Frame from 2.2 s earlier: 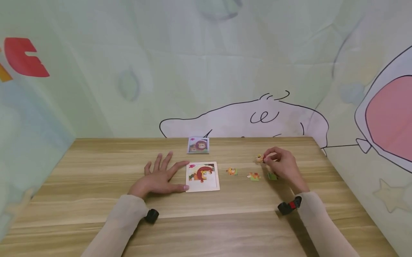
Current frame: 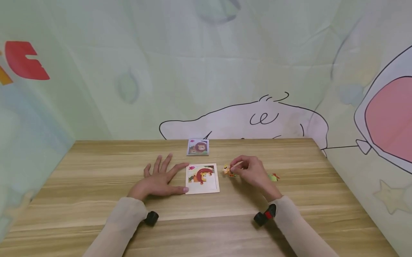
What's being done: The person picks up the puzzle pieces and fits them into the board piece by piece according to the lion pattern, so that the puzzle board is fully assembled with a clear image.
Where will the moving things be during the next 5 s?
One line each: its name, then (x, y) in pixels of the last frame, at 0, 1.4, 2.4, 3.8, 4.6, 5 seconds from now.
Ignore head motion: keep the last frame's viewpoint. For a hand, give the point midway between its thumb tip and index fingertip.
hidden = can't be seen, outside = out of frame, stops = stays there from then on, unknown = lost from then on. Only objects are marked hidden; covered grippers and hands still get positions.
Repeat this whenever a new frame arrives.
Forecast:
lion face puzzle piece: (227, 169) (210, 175) stops
right hand: (223, 167) (206, 172) (204, 172) (215, 164) (225, 171) (225, 171)

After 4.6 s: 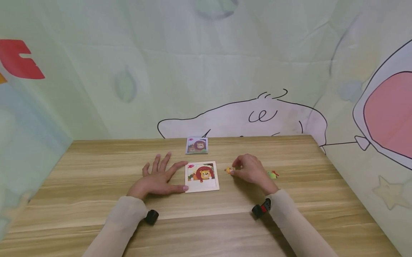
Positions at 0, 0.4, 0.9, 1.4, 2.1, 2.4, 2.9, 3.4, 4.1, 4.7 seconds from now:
orange cub puzzle piece: (230, 170) (230, 170) (229, 170) (228, 170) (223, 169) (220, 171) (213, 175) (205, 178) (198, 181) (193, 183)
right hand: (224, 169) (224, 169) (224, 168) (223, 167) (217, 166) (214, 169) (207, 173) (199, 176) (191, 179) (187, 180)

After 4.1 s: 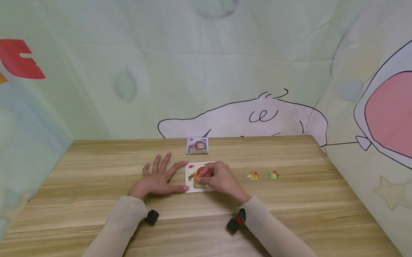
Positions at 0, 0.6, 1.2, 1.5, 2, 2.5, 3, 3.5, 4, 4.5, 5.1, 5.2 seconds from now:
right hand: (191, 179) (187, 181) (186, 181) (186, 180) (186, 180) (187, 180) (192, 178) (201, 173) (217, 166) (236, 162) (246, 169) (246, 171)

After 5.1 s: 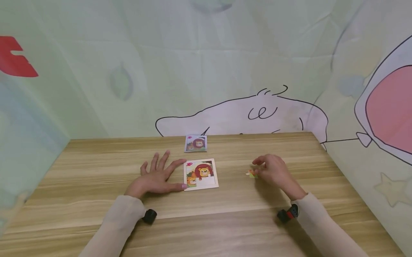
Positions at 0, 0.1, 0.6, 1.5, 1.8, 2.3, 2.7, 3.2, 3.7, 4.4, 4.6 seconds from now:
orange and green puzzle piece: (252, 173) (252, 173) (252, 173) (242, 166) (231, 165) (220, 168) (211, 173) (204, 178) (202, 180) stops
right hand: (245, 167) (245, 169) (246, 173) (235, 165) (227, 164) (216, 166) (207, 169) (200, 174) (198, 177) stops

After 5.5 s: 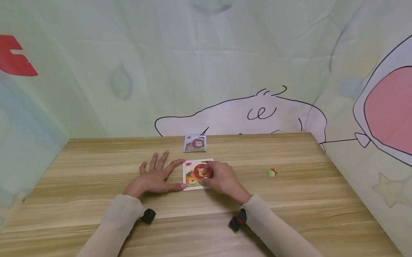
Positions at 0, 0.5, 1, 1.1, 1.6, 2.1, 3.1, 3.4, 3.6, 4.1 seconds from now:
right hand: (195, 177) (198, 174) (213, 169) (217, 167) (236, 161) (247, 163) (264, 172) stops

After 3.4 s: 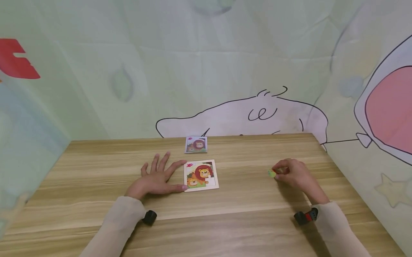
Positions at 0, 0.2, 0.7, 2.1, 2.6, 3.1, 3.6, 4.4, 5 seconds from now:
green corner puzzle piece: (272, 173) (272, 173) (273, 173) (270, 171) (266, 169) (256, 167) (247, 167) (234, 170) (232, 172)
right hand: (265, 173) (265, 173) (265, 174) (264, 168) (261, 165) (250, 164) (242, 164) (228, 167) (223, 165)

